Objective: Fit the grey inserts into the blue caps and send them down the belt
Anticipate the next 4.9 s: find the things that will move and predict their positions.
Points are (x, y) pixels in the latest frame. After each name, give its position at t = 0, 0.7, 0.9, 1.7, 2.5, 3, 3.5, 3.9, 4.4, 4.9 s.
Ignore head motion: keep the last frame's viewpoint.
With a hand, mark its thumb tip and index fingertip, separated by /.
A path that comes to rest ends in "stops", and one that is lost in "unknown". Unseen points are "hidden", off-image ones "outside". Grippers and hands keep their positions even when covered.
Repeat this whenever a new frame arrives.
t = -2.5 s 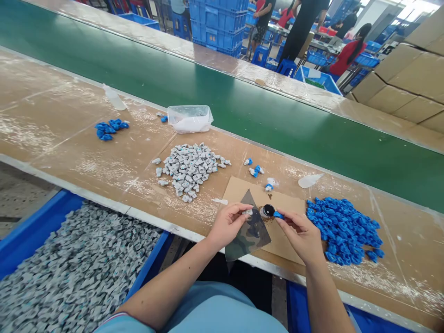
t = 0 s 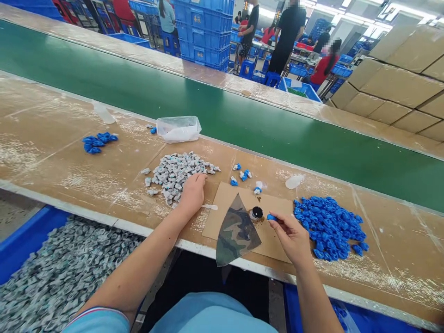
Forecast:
blue cap: (271, 217) (264, 214) (264, 215) (251, 233) (233, 188) (241, 181) stops
grey insert: hidden (220, 201) (232, 216) (247, 233) (229, 186) (240, 178) stops
blue cap: hidden hidden hidden hidden (317, 253) (305, 247) (269, 216) (263, 213) (254, 225) (252, 232)
grey insert: hidden hidden hidden hidden hidden hidden (226, 207) (237, 217) (247, 225) (247, 231)
left hand: (202, 182)/(210, 179) (225, 204)/(224, 200) (237, 219)/(237, 213) (248, 236)/(249, 226) (232, 191)/(231, 185) (199, 184)/(207, 184) (228, 207)/(230, 205) (240, 219)/(242, 216) (250, 230)/(247, 220) (252, 237)/(250, 225)
right hand: (272, 220)/(268, 214) (266, 217)/(262, 212) (266, 219)/(264, 213) (253, 238)/(249, 235) (314, 250)/(312, 250) (301, 248)/(303, 243) (270, 221)/(266, 213) (266, 218)/(261, 211) (258, 230)/(253, 222) (255, 238)/(250, 229)

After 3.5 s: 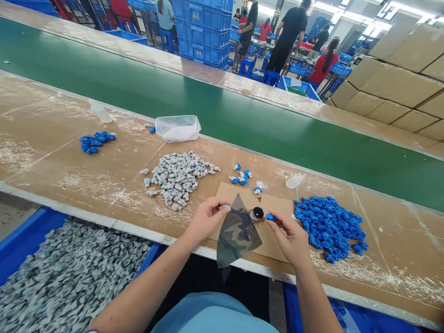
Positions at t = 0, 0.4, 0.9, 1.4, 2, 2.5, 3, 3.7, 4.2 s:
blue cap: (270, 216) (264, 213) (255, 225) (253, 233) (237, 185) (241, 181) stops
grey insert: (226, 207) (238, 218) (248, 226) (248, 232) (232, 184) (237, 180) stops
blue cap: hidden hidden hidden hidden hidden hidden (297, 230) (281, 225) (264, 214)
left hand: (229, 208)/(231, 205) (241, 220)/(243, 216) (251, 230)/(247, 220) (253, 238)/(251, 225) (234, 189)/(235, 183) (212, 173)/(220, 171) (208, 186)/(212, 192) (243, 218)/(240, 214) (246, 223)/(243, 219)
right hand: (271, 222)/(267, 214) (267, 218)/(262, 211) (259, 230)/(254, 223) (256, 239)/(251, 229) (308, 230)/(306, 229) (297, 235)/(294, 231) (296, 234)/(291, 228) (281, 227)/(276, 222) (267, 216)/(262, 214)

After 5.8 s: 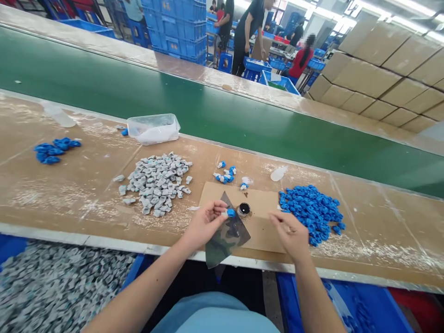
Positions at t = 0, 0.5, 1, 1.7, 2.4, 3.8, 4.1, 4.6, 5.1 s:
blue cap: (231, 213) (220, 187) (220, 187) (220, 187) (220, 187) hidden hidden hidden hidden
grey insert: (225, 213) (217, 184) (217, 184) (217, 184) (217, 184) hidden hidden hidden hidden
blue cap: hidden (285, 210) (265, 216) (250, 209) (241, 223) (222, 186) stops
grey insert: hidden hidden hidden (228, 222) (232, 222) (218, 184) stops
blue cap: hidden hidden hidden hidden hidden (286, 207) (284, 206) (274, 211) (269, 211)
grey insert: hidden hidden hidden hidden hidden hidden hidden (209, 199) (228, 218)
left hand: (228, 214)/(226, 207) (206, 189)/(213, 181) (188, 191)/(192, 192) (232, 224)/(232, 220) (233, 225)/(232, 217) (212, 189)/(218, 181) (192, 183)/(198, 183) (208, 201)/(215, 198) (229, 219)/(232, 215)
right hand: (270, 218)/(265, 215) (281, 210)/(286, 212) (264, 219)/(262, 212) (252, 212)/(247, 206) (244, 226)/(239, 219) (279, 204)/(280, 205) (282, 207)/(281, 205) (278, 211)/(270, 209) (269, 210)/(266, 210)

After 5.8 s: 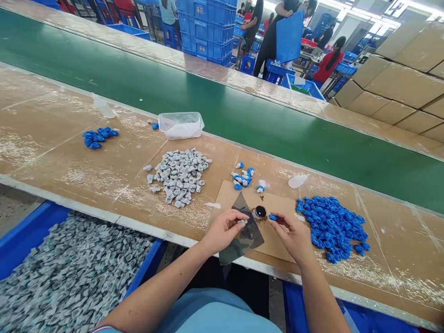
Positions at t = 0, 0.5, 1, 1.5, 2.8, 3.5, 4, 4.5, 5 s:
blue cap: (273, 217) (266, 213) (264, 223) (257, 233) hidden hidden hidden hidden hidden
grey insert: (243, 221) (243, 221) (247, 223) (251, 232) hidden hidden hidden hidden hidden
blue cap: hidden hidden hidden hidden (296, 211) (267, 214) (269, 216) (256, 228) (258, 235)
grey insert: hidden hidden hidden hidden (205, 185) (226, 205) (238, 213) (251, 227) (252, 234)
left hand: (245, 224)/(249, 220) (247, 225)/(249, 219) (250, 227)/(249, 220) (255, 237)/(256, 225) (199, 192)/(206, 189) (227, 200)/(226, 201) (243, 216)/(242, 212) (257, 230)/(253, 223) (254, 237)/(255, 227)
right hand: (271, 220)/(268, 214) (268, 217)/(264, 212) (265, 228)/(262, 221) (258, 238)/(256, 234) (291, 212)/(292, 210) (270, 217)/(264, 212) (271, 219)/(266, 213) (261, 232)/(256, 227) (257, 239)/(254, 235)

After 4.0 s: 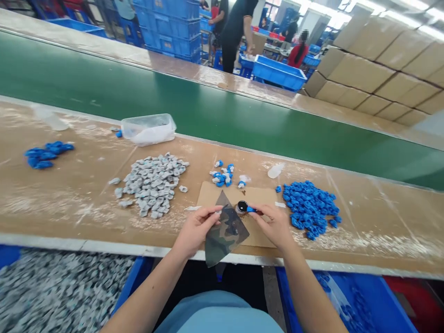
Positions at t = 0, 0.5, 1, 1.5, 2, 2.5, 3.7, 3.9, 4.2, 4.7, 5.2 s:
blue cap: (250, 209) (238, 223) (240, 230) (242, 228) (219, 183) hidden hidden hidden hidden hidden hidden
grey insert: (219, 212) (232, 223) (235, 230) (237, 226) (214, 181) hidden hidden hidden hidden hidden hidden
blue cap: hidden hidden hidden hidden (284, 198) (268, 209) (248, 208) (247, 207) (249, 208) (239, 219) (241, 224)
grey insert: hidden hidden hidden hidden hidden hidden (228, 217) (228, 216) (228, 216) (231, 221) (237, 225)
left hand: (223, 215)/(223, 211) (238, 226)/(236, 219) (237, 233)/(237, 223) (238, 231)/(240, 220) (213, 192)/(217, 182) (182, 193)/(190, 192) (226, 219)/(231, 217) (226, 219)/(231, 217) (227, 219)/(231, 218) (233, 224)/(234, 213) (238, 227)/(239, 216)
right hand: (252, 212)/(246, 207) (242, 227)/(238, 222) (240, 234)/(237, 231) (244, 233)/(240, 228) (285, 198)/(280, 198) (269, 209)/(266, 207) (251, 211)/(246, 206) (250, 211)/(245, 206) (250, 210)/(247, 205) (242, 223)/(238, 217) (242, 229)/(238, 224)

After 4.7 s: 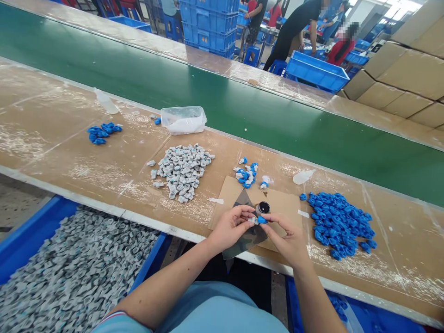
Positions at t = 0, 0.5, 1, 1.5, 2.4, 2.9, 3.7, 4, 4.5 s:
blue cap: (262, 220) (263, 226) (239, 179) hidden hidden hidden hidden hidden hidden
grey insert: (253, 220) (259, 225) (234, 178) hidden hidden hidden hidden hidden hidden
blue cap: hidden hidden hidden (312, 212) (276, 212) (269, 210) (257, 224) (258, 224) (261, 229)
grey insert: hidden hidden hidden hidden (216, 188) (242, 215) (251, 224) (253, 224) (256, 228)
left hand: (254, 224)/(255, 212) (260, 228)/(262, 217) (233, 183)/(235, 177) (198, 187)/(203, 181) (215, 190)/(218, 186) (250, 220)/(247, 216) (256, 229)/(255, 217) (259, 229)/(256, 218) (263, 234)/(260, 223)
right hand: (264, 224)/(261, 218) (264, 231)/(261, 225) (322, 213)/(322, 213) (312, 213)/(310, 211) (277, 216)/(274, 209) (273, 214)/(267, 209) (260, 227)/(255, 223) (260, 230)/(256, 224) (263, 235)/(260, 228)

